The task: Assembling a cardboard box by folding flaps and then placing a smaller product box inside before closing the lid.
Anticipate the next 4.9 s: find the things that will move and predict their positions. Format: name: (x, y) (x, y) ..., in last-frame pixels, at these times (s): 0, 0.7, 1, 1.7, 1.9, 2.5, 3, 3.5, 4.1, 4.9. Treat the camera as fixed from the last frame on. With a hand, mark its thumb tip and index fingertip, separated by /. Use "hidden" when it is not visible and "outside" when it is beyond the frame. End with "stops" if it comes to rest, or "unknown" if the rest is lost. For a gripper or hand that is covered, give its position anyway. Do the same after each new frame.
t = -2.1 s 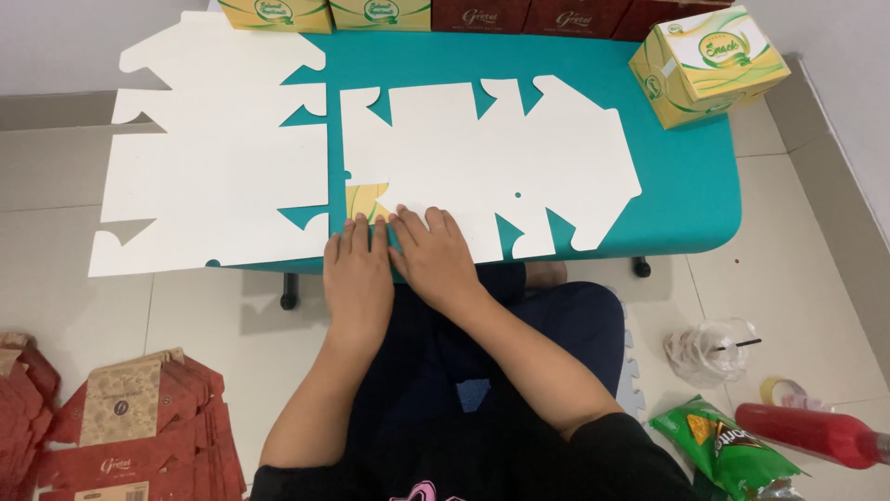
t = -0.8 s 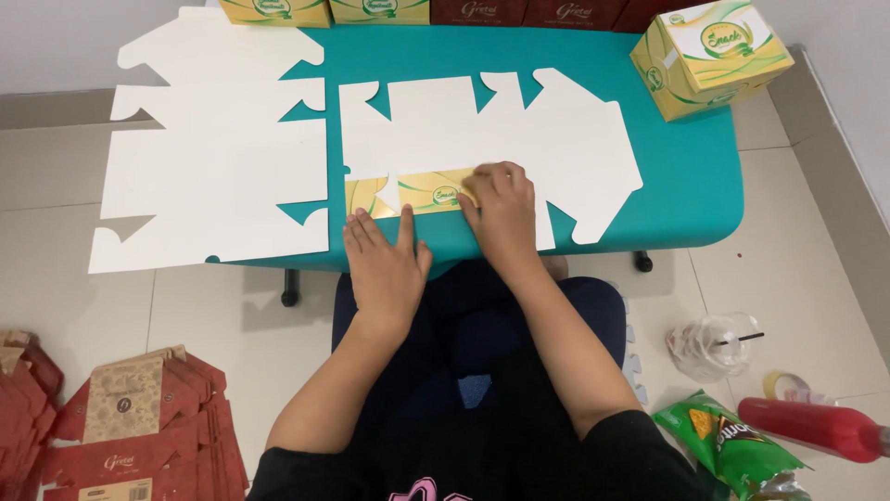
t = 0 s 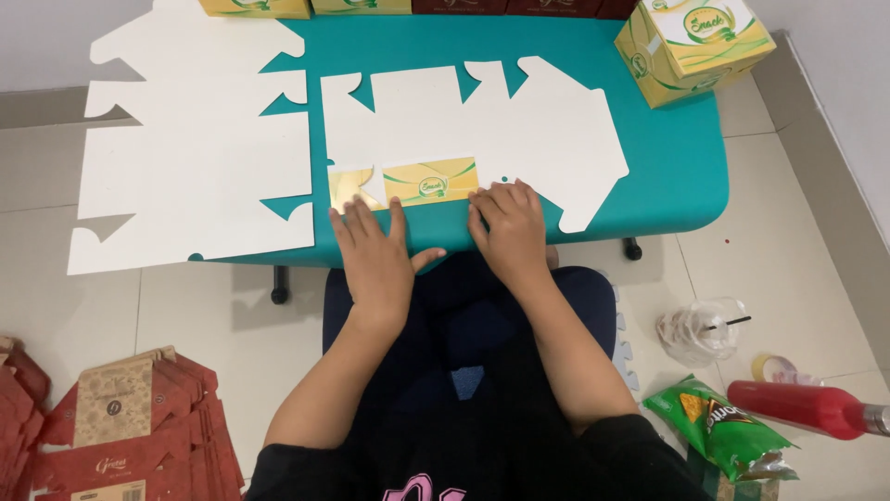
left hand: (444, 251)/(392, 205) (523, 268)/(479, 196) (525, 268)/(480, 197) (518, 263)/(490, 194) (523, 257)/(484, 196) (545, 274)/(542, 182) (554, 276)/(543, 197) (559, 254)/(535, 197) (591, 242)/(584, 197) (606, 272)/(594, 195)
right hand: (471, 204)/(472, 199) (525, 239)/(513, 199) (537, 203)/(525, 174) (504, 201)/(506, 197) (522, 198)/(522, 193) (537, 243)/(540, 196) (581, 183)/(602, 172) (575, 198)/(576, 195) (593, 204)/(589, 194) (617, 184)/(616, 158)

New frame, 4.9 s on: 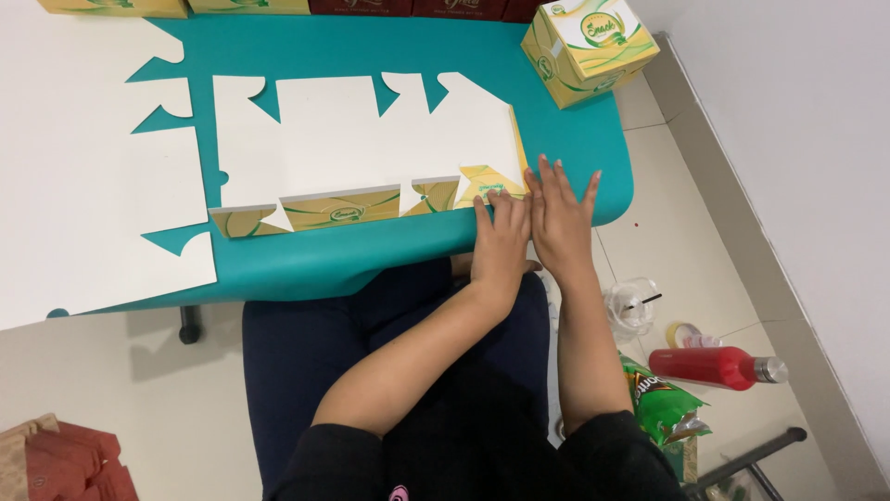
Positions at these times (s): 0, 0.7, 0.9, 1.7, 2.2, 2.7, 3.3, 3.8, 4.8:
yellow and white foldable cardboard snack box: (369, 150) (371, 147) (380, 152) (416, 166) (389, 169) stops
left hand: (537, 272)/(519, 198) (540, 244)/(526, 192) (533, 223)/(538, 203) (280, 252)/(288, 239) (268, 252)/(243, 217) (314, 258)/(274, 227) (313, 256)/(279, 226) (319, 259)/(298, 222) (386, 264)/(355, 208)
right hand: (538, 188)/(535, 162) (544, 132)/(536, 91) (570, 173)/(570, 114) (431, 272)/(417, 256) (314, 208)/(295, 169) (306, 252)/(293, 234) (339, 252)/(325, 229) (330, 266)/(323, 228) (388, 211)/(409, 165)

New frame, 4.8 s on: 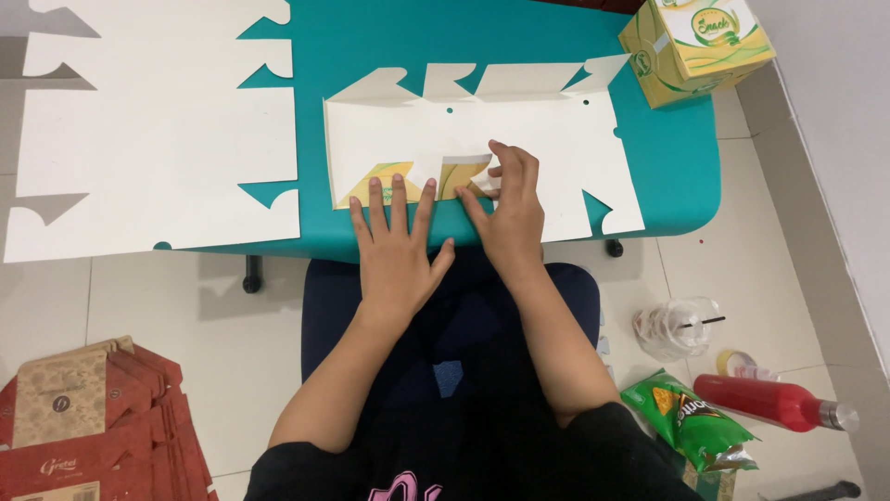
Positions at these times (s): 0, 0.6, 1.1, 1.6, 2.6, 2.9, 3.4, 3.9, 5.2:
yellow and white foldable cardboard snack box: (477, 143) (477, 146) (477, 144) (471, 134) (468, 136) (467, 136) (469, 134) (465, 132) (456, 138)
left hand: (451, 239)/(431, 179) (455, 233)/(438, 187) (484, 257)/(472, 198) (497, 263)/(474, 191) (497, 255)/(490, 189) (498, 255)/(491, 191) (499, 253)/(488, 191) (538, 240)/(519, 190) (543, 250)/(565, 181)
right hand: (462, 187)/(494, 142) (478, 216)/(477, 203) (485, 232)/(480, 206) (559, 199)/(581, 160) (542, 178)/(561, 148) (532, 191)/(526, 185) (554, 198)/(543, 187) (555, 196)/(541, 189) (587, 189)/(586, 174)

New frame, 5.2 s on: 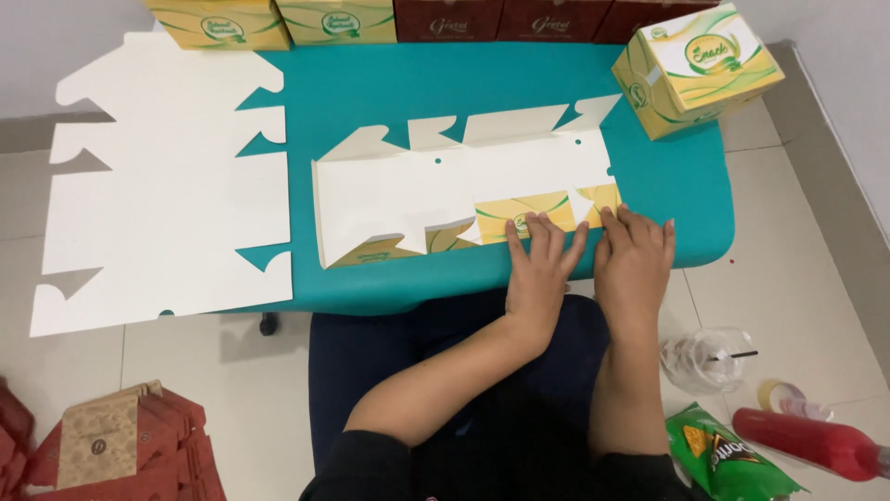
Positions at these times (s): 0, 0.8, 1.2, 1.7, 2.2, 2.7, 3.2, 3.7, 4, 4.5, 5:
yellow and white foldable cardboard snack box: (466, 184) (464, 186) (464, 186) (469, 189) (451, 146) (451, 126) (447, 129) (442, 127) stops
left hand: (563, 291)/(581, 223) (562, 287)/(581, 223) (560, 289)/(580, 225) (558, 257)/(567, 191) (510, 183)/(521, 169) (502, 171)/(520, 152) (506, 171)/(523, 155) (518, 177)/(516, 152) (517, 177)/(513, 162) (530, 179)/(524, 162) (419, 214)/(408, 170)
right hand: (605, 229)/(603, 214) (626, 235)/(610, 217) (622, 240)/(615, 217) (613, 219)/(623, 206) (577, 185)/(573, 178) (558, 173)/(553, 154) (556, 173)/(545, 151) (542, 176)/(523, 151) (548, 176)/(538, 142) (546, 181)/(540, 168) (545, 178)/(536, 172)

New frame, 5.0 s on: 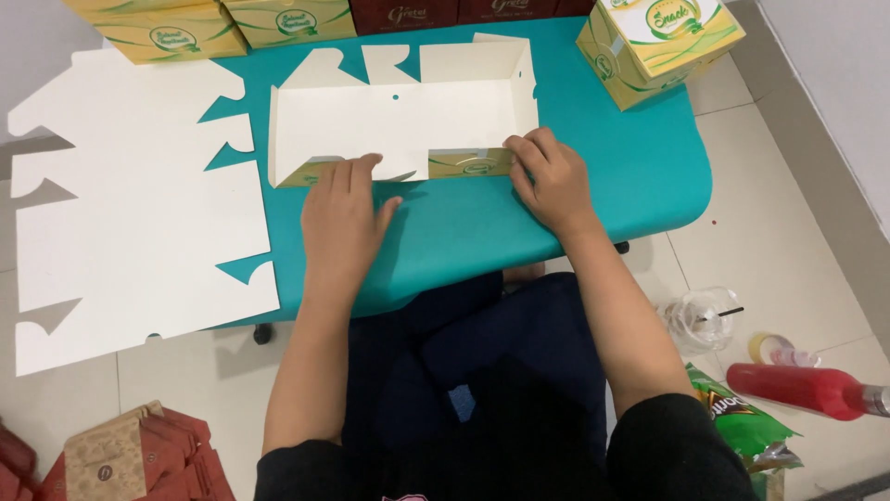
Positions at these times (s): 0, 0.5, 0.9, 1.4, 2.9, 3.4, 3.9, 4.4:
yellow and white foldable cardboard snack box: (403, 114) (414, 99) (421, 89) (422, 83) (444, 97) (499, 79) stops
left hand: (391, 201)/(374, 157) (421, 145)/(437, 137) (465, 145)/(484, 123) (478, 148)/(485, 142) (482, 200)/(484, 174) (458, 171)/(454, 165) (462, 165)/(457, 161) (465, 165)/(458, 161)
right hand: (516, 152)/(507, 147) (516, 149)/(506, 146) (517, 149)/(506, 146) (514, 152)/(503, 142) (528, 145)/(513, 108) (499, 163)/(496, 141) (508, 146)/(516, 128) (510, 147)/(510, 123)

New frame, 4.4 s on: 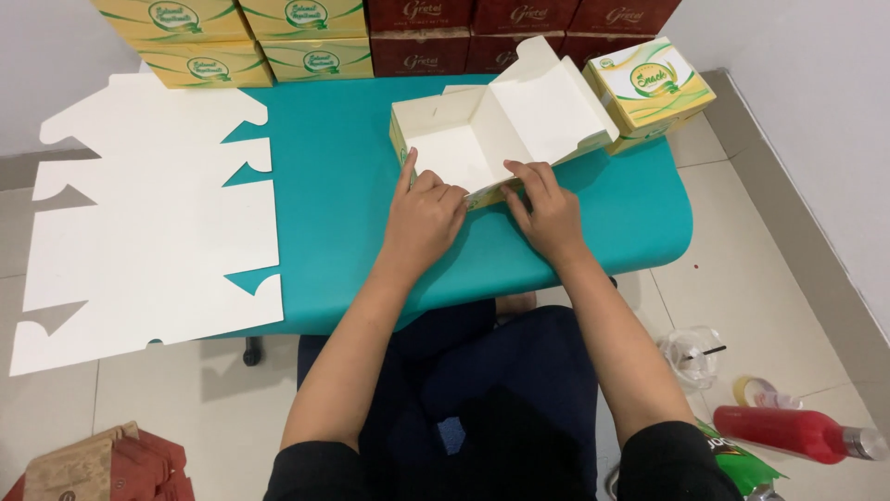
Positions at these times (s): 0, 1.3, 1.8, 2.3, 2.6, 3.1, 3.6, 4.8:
yellow and white foldable cardboard snack box: (501, 129) (501, 126) (499, 128) (498, 126) (498, 127) (497, 125) (493, 124) (440, 160)
left hand: (465, 199)/(460, 195) (463, 201)/(466, 184) (463, 205)/(460, 192) (451, 197)/(438, 193) (444, 191)/(432, 195) (447, 190)/(449, 194) (459, 195)/(459, 187) (384, 169)/(384, 134)
right hand: (505, 185)/(506, 163) (489, 193)/(480, 167) (487, 193)/(470, 167) (489, 196)/(470, 171) (488, 197)/(469, 172) (487, 197)/(468, 172) (482, 203)/(474, 184) (510, 187)/(487, 167)

